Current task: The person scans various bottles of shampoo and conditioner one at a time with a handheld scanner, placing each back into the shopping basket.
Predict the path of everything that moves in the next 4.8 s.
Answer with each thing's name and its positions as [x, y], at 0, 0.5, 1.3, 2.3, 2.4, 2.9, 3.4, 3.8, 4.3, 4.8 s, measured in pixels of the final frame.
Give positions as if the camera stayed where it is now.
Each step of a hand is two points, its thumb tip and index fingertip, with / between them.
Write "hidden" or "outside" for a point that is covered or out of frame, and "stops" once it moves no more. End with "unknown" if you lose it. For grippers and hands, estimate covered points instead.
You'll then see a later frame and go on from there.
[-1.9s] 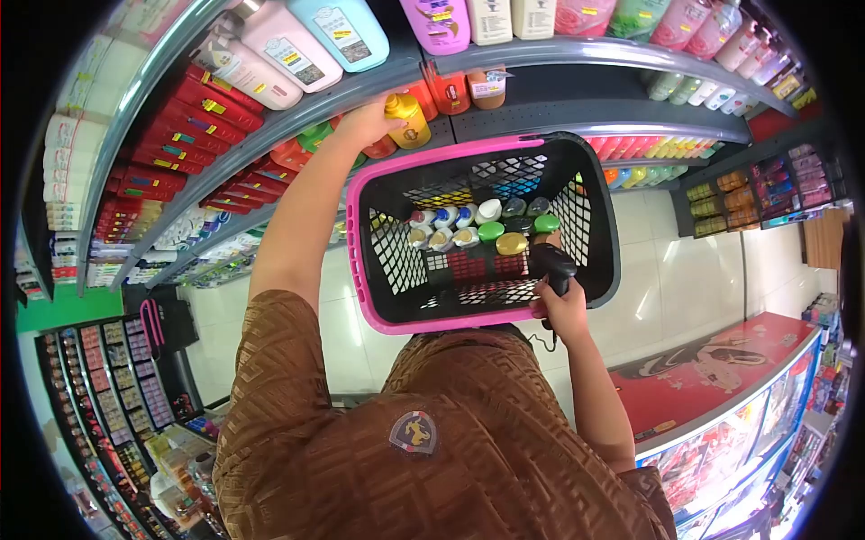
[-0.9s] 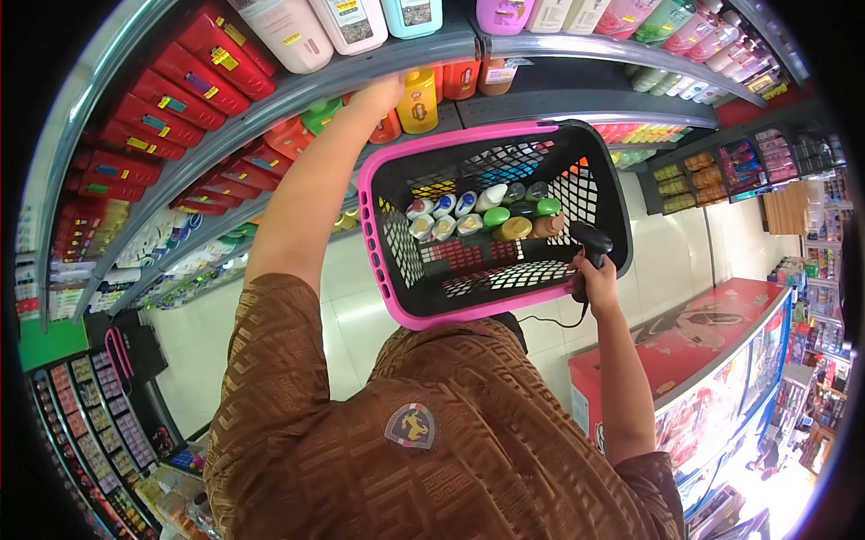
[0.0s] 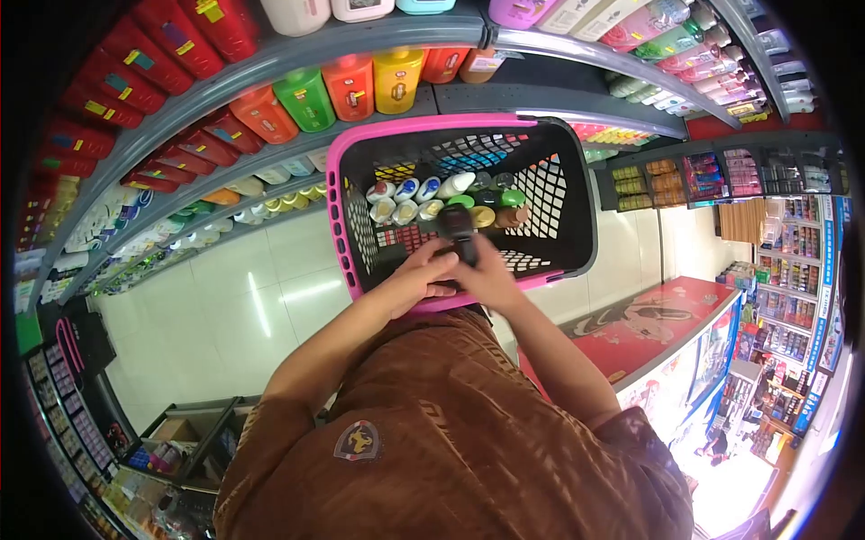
black handheld barcode scanner: [458, 229] [399, 256] [414, 285] [436, 255] [436, 255] [543, 309] [545, 332] [545, 338] [508, 263] [445, 249]
gold pump shampoo bottle: [482, 216] [478, 217] [496, 233] [531, 223] [530, 217] [582, 220] [623, 238] [630, 240] [584, 218] [557, 228]
left hand: [450, 252]/[454, 248] [420, 262]/[416, 261] [441, 291]/[436, 285] [495, 279]/[458, 233] [499, 279]/[459, 231] [549, 334]/[546, 289] [547, 352]/[552, 313] [556, 348]/[550, 324] [553, 291]/[528, 245] [494, 271]/[458, 228]
right hand: [451, 267]/[459, 240] [486, 226]/[490, 203] [511, 227]/[525, 222] [604, 165]/[583, 173] [597, 167]/[573, 166] [619, 179]/[568, 147] [656, 210]/[593, 154] [658, 211]/[606, 159] [615, 172]/[589, 171] [617, 183]/[584, 193]

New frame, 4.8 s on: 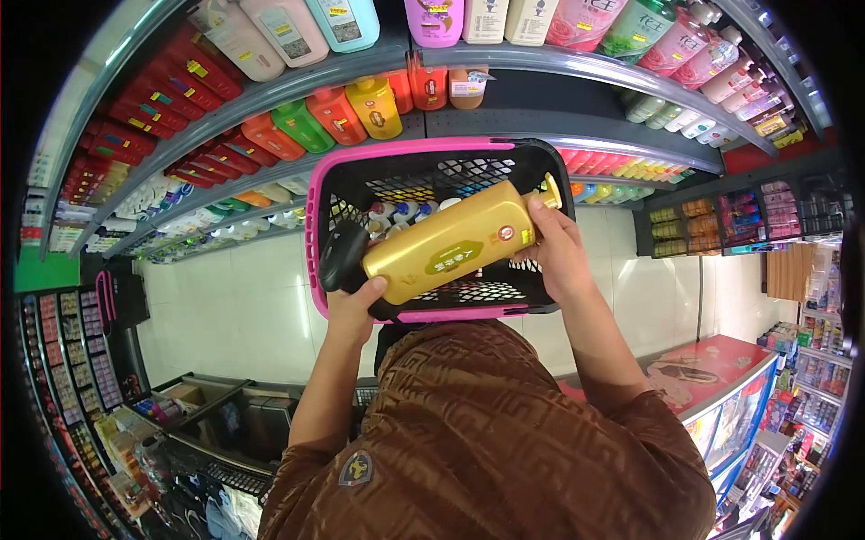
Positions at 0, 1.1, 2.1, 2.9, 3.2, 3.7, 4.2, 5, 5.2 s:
black handheld barcode scanner: [345, 256] [318, 308] [312, 302] [319, 296] [319, 298] [330, 291] [343, 285] [377, 253] [377, 243]
gold pump shampoo bottle: [453, 244] [419, 111] [407, 107] [404, 104] [405, 104] [412, 102] stops
peach pump bottle with leaf tag: hidden [478, 245] [478, 245] [478, 245] [478, 245] [484, 243] [494, 248] [439, 243] [433, 236]
left hand: [387, 282]/[369, 240] [346, 317]/[336, 293] [335, 310]/[331, 294] [342, 306]/[339, 290] [342, 307]/[339, 292] [354, 301]/[352, 287] [369, 299]/[366, 282] [404, 301]/[410, 229] [420, 285]/[406, 222]
right hand: [544, 196]/[515, 211] [425, 99]/[441, 87] [393, 78]/[414, 59] [388, 79]/[411, 67] [404, 92]/[429, 84] [492, 226]/[506, 212] [499, 253]/[509, 249] [512, 214]/[516, 190] [517, 182]/[524, 167]

